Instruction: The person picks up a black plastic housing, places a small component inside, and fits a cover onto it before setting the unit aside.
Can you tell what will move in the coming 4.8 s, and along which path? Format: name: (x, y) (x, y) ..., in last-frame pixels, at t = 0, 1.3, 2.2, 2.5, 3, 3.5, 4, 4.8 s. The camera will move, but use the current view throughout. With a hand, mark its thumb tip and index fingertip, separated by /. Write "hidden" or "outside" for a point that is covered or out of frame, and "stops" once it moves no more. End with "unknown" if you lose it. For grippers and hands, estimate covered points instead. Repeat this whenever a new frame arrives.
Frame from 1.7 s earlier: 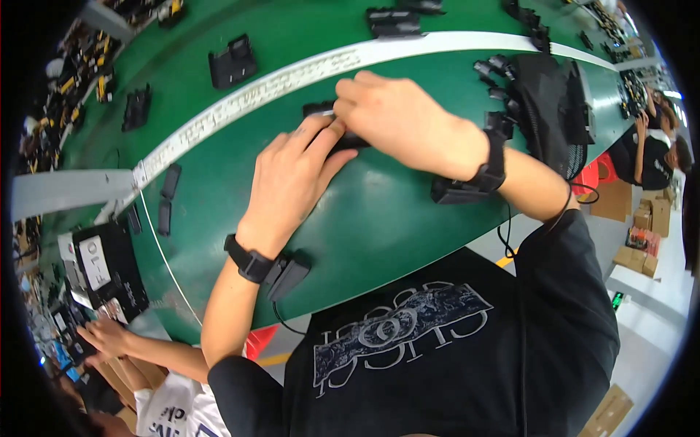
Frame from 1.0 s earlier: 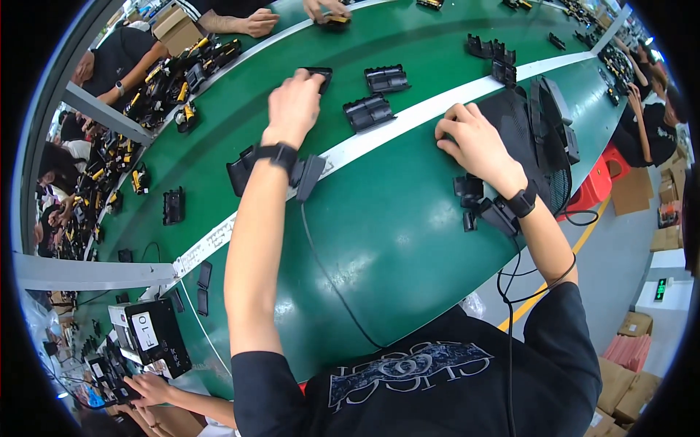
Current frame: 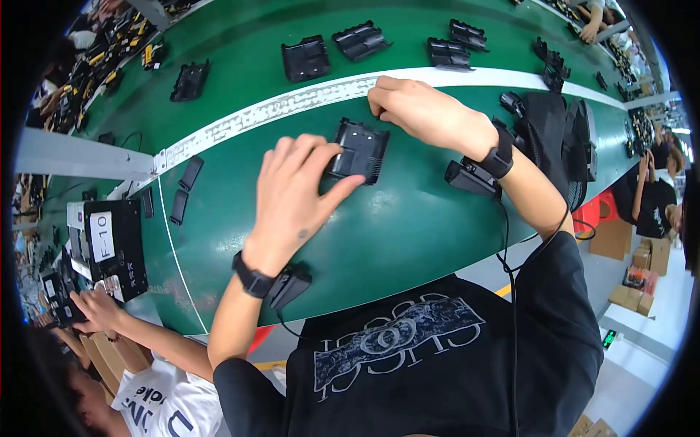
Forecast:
black plastic housing: (359, 151) (340, 158) (346, 160) (320, 151) (347, 196) (346, 190) (349, 188) (358, 163)
left hand: (337, 174)/(339, 161) (350, 185)/(353, 150) (352, 185)/(357, 155) (348, 179)/(353, 146) (370, 173)/(363, 142) (362, 157)/(361, 130) stops
right hand: (392, 117)/(374, 108) (363, 157)/(356, 143) (372, 156)/(377, 149) (365, 146)/(363, 135) (373, 138)/(373, 128) (367, 131)/(365, 123) (368, 127)/(365, 119) (378, 124)/(380, 119)

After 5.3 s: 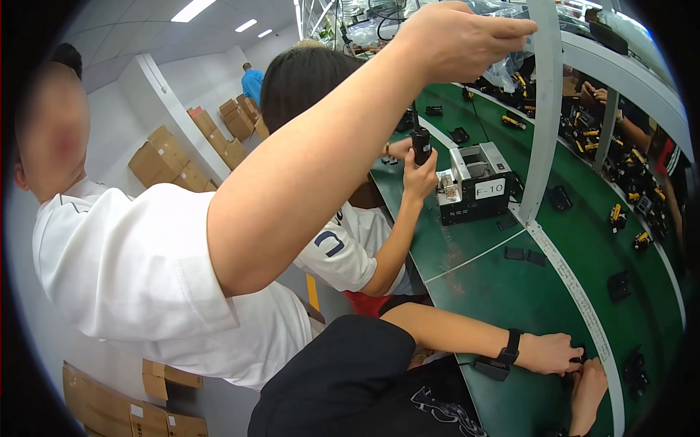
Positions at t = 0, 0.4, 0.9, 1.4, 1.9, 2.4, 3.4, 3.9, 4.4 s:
black plastic housing: (573, 369) (589, 359) (612, 383) (647, 344) hidden hidden hidden hidden hidden
black plastic housing: (634, 366) (634, 366) (634, 366) (634, 366) (634, 398) (590, 389) (595, 390) (636, 314) (636, 323)
black plastic housing: (619, 286) (619, 286) (619, 286) (619, 286) (619, 286) (619, 286) (619, 286) (619, 286) (625, 338)
small black component: hidden hidden hidden hidden outside (595, 407) hidden hidden hidden
left hand: (560, 379)/(574, 369) (571, 359)/(570, 357) (588, 373)/(589, 368) (636, 335)/(641, 329) (626, 386)/(638, 385) (566, 398)/(588, 384) (569, 399)/(588, 390) (624, 305)/(632, 289) (630, 336)/(631, 332)
right hand: (579, 378)/(584, 377) (571, 367)/(575, 363) (587, 390)/(595, 385) outside outside (592, 415)/(598, 414) (584, 401)/(590, 398) unknown

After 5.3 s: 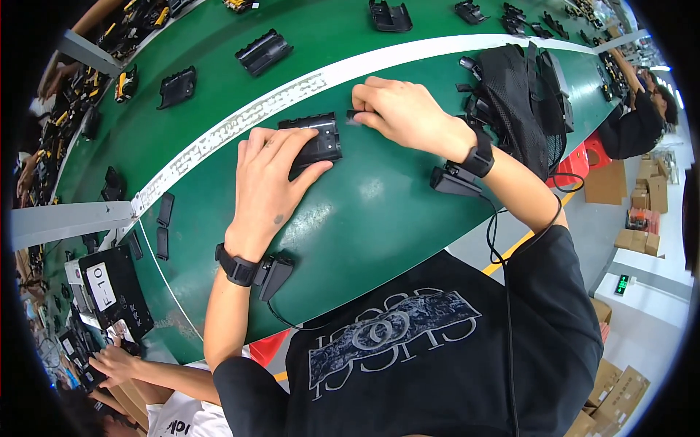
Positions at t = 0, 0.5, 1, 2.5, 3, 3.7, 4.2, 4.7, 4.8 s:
black plastic housing: (312, 140) (301, 145) (313, 144) (178, 103) stops
black plastic housing: (177, 86) (177, 86) (177, 86) (312, 167) (313, 162) (267, 131) (251, 59) stops
left hand: (323, 169)/(314, 134) (325, 170)/(316, 136) (313, 162)/(301, 135) (308, 179)/(300, 153) (323, 191)/(316, 156) (265, 154)/(261, 123) (157, 140)/(145, 112) (134, 162)/(131, 158) (132, 160)/(127, 155)
right hand: (361, 122)/(367, 104) (329, 138)/(331, 129) (327, 133)/(328, 126) (376, 140)/(378, 128) (336, 160)/(338, 153) (400, 117)/(401, 103) (473, 69)/(479, 59) (383, 108)/(380, 98) (383, 105)/(382, 96)

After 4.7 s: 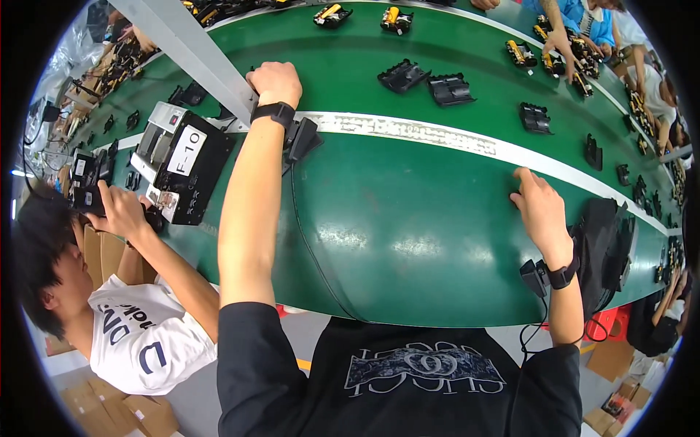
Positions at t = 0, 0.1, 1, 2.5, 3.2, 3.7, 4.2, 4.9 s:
black plastic housing: (256, 74) (260, 70) (265, 53) (431, 197) (408, 199) (430, 198) (427, 195) (413, 83)
small black component: hidden (517, 194) hidden (490, 203) (474, 214) hidden hidden hidden
left hand: (283, 82)/(281, 77) (285, 80)/(282, 72) (268, 60)/(275, 44) (447, 231)/(450, 189) (390, 215)/(417, 180) (421, 221)/(441, 194) (426, 218)/(448, 197) (322, 72)/(321, 54)
right hand: (518, 196)/(521, 187) (519, 194)/(524, 187) (503, 194)/(510, 189) (495, 203)/(504, 200) (479, 214)/(487, 210) (456, 203)/(464, 196) (457, 197)/(460, 190) (565, 245)/(573, 243)

